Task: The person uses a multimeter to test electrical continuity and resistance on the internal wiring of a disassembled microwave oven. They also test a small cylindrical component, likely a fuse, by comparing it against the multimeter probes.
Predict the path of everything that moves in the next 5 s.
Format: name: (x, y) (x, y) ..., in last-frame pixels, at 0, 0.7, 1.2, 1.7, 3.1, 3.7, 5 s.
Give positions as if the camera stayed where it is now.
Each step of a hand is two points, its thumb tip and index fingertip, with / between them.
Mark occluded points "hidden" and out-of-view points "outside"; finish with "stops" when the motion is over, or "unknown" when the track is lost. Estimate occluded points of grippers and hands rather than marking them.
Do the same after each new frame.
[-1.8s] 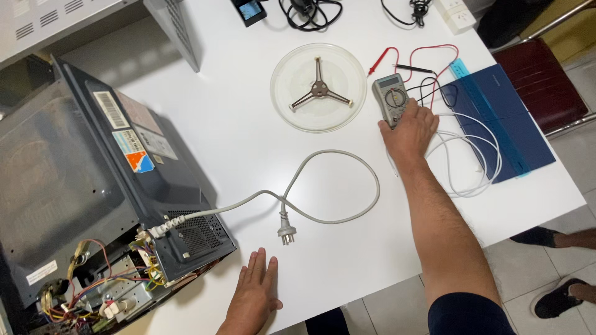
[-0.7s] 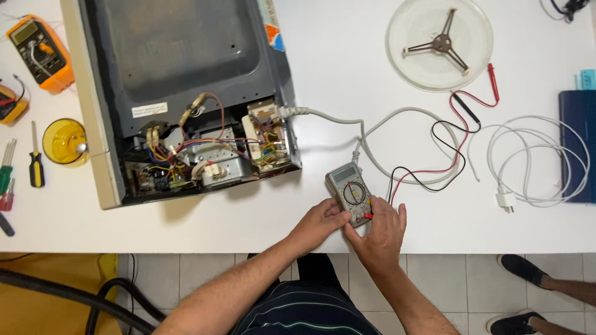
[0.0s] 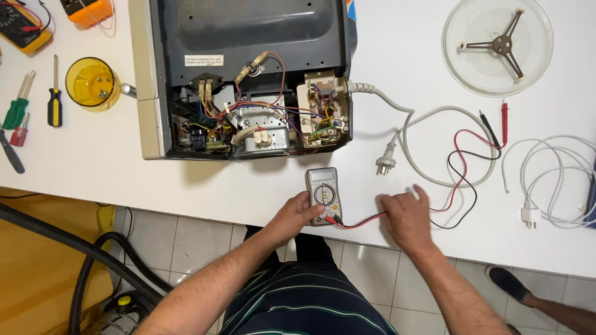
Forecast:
gray digital multimeter: (324, 195) (293, 194) (284, 192) (285, 197) stops
red test probe with lead: (505, 122) (502, 216) (480, 192) (378, 148) (283, 226) (244, 197) (400, 192)
black test probe with lead: (489, 128) (491, 206) (493, 194) (387, 156) (278, 222) (235, 188) (268, 167)
opened microwave oven: (242, 56) (242, 56) (242, 56) (258, 38) (238, 5) stops
left hand: (327, 206)/(324, 198) (291, 204)/(284, 202) (283, 204)/(272, 199) (212, 165)/(193, 152) (266, 190)/(278, 178) (234, 201)/(245, 205) (254, 178)/(262, 173)
right hand: (386, 208)/(382, 199) (595, 154)/(589, 166) (478, 234)/(492, 199) (351, 165)/(360, 143) (274, 232)/(262, 226) (262, 233)/(261, 233) (386, 183)/(400, 177)

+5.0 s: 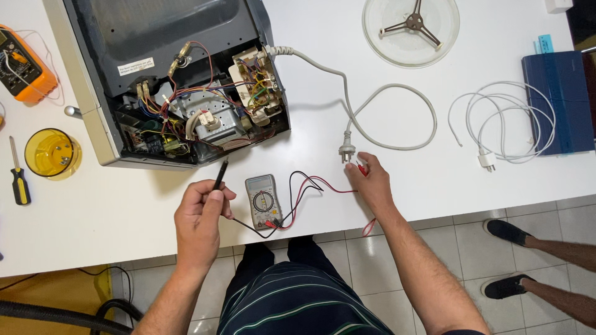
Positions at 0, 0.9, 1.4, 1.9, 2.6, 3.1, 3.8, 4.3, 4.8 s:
red test probe with lead: (362, 169) (329, 174) (327, 154) (312, 158) hidden hidden hidden hidden hidden
black test probe with lead: (221, 176) (286, 138) (281, 134) (291, 144) (240, 136) (153, 105) (177, 107) (200, 76) (210, 79)
gray power plug with cord: (347, 150) (317, 159) (313, 151) (320, 162) (355, 156) (385, 151) (384, 154) (377, 153) (379, 152)
left hand: (216, 191)/(223, 186) (285, 150)/(302, 140) (282, 152)/(294, 133) (290, 159)/(301, 143) (226, 150)/(235, 123) (168, 116)/(166, 94) (183, 108)/(185, 99) (206, 79)/(210, 68) (214, 79)/(216, 72)
right hand: (348, 166)/(360, 157) (300, 162)/(305, 143) (332, 158)/(325, 150) (291, 169)/(305, 145) (328, 160)/(343, 137) (359, 153)/(379, 175) (356, 156)/(374, 168) (349, 152)/(368, 170) (349, 153)/(366, 163)

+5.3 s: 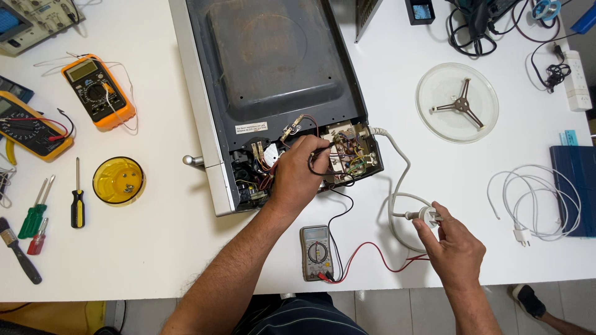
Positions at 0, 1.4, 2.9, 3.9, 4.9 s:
black test probe with lead: (322, 149) (342, 127) (348, 118) (309, 270) (319, 259)
gray power plug with cord: (427, 216) (427, 217) (415, 220) (356, 246) (361, 250)
left hand: (326, 151)/(327, 147) (340, 135)/(338, 130) (353, 128)/(346, 123) (316, 264)/(310, 245) (321, 262)/(312, 252)
right hand: (421, 221)/(439, 245) (419, 223)/(433, 232) (405, 224)/(422, 208) (362, 253)/(358, 240) (332, 291)/(338, 262)

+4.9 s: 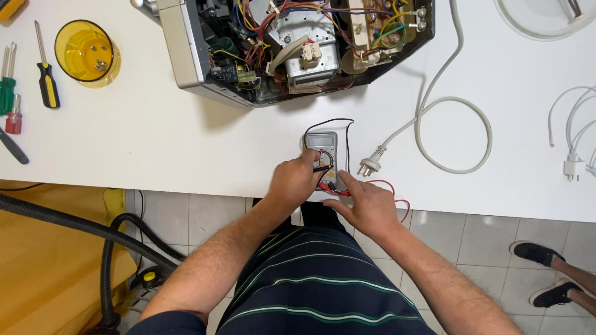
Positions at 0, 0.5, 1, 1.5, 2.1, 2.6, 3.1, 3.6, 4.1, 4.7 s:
red test probe with lead: hidden hidden hidden hidden (337, 189) (330, 174) (328, 170) (321, 170) (328, 170) (328, 170)
black test probe with lead: (321, 168) (322, 171) (325, 172) (327, 171) (295, 169) (297, 167) (300, 168) (297, 168) (294, 162) (294, 163)
left hand: (323, 171)/(314, 160) (324, 167)/(316, 158) (325, 168)/(316, 159) (325, 170)/(317, 158) (305, 171)/(297, 141) (313, 179)/(307, 131) stops
right hand: (331, 201)/(342, 172) (330, 194)/(337, 170) (330, 194)/(336, 173) (331, 193)/(336, 174) (326, 192)/(337, 171) (322, 173)/(328, 162) (316, 167)/(328, 163) (319, 169)/(320, 157) (323, 168)/(320, 155) (322, 166)/(323, 160)

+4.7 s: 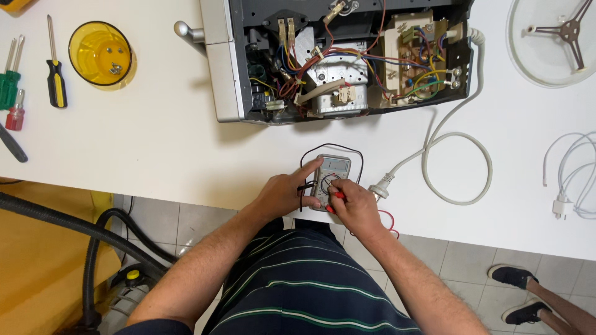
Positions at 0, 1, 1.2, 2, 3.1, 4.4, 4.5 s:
red test probe with lead: (338, 195) (337, 196) (337, 197) (338, 197) (337, 200) (328, 183) (329, 182)

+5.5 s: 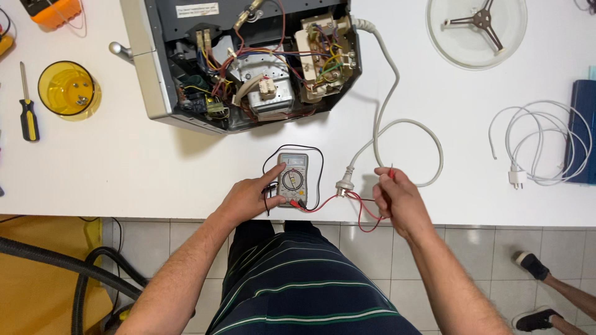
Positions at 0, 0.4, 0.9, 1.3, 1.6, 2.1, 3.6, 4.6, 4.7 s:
red test probe with lead: (391, 175) (362, 220) (352, 191) (378, 171) (370, 152) (363, 146) (395, 154) stops
black test probe with lead: (269, 189) (272, 188) (287, 194) (331, 173) (329, 156) (336, 154) (267, 34) (287, 14) (294, 18)
gray power plug with cord: (345, 185) (345, 185) (344, 181) (355, 164) (351, 149) (354, 143) (383, 148) stops
left hand: (284, 200)/(284, 165) (287, 197)/(282, 163) (291, 185)/(302, 171) (345, 180)/(362, 145) (346, 161)/(354, 132) (345, 151)/(350, 128) (285, 19)/outside (294, 20)/(305, 15) (303, 25)/(306, 18)
right hand: (384, 177)/(376, 172) (351, 224)/(352, 222) (341, 195)/(345, 174) (358, 173)/(360, 152) (377, 153)/(362, 139) (345, 149)/(365, 134) (380, 141)/(392, 150) stops

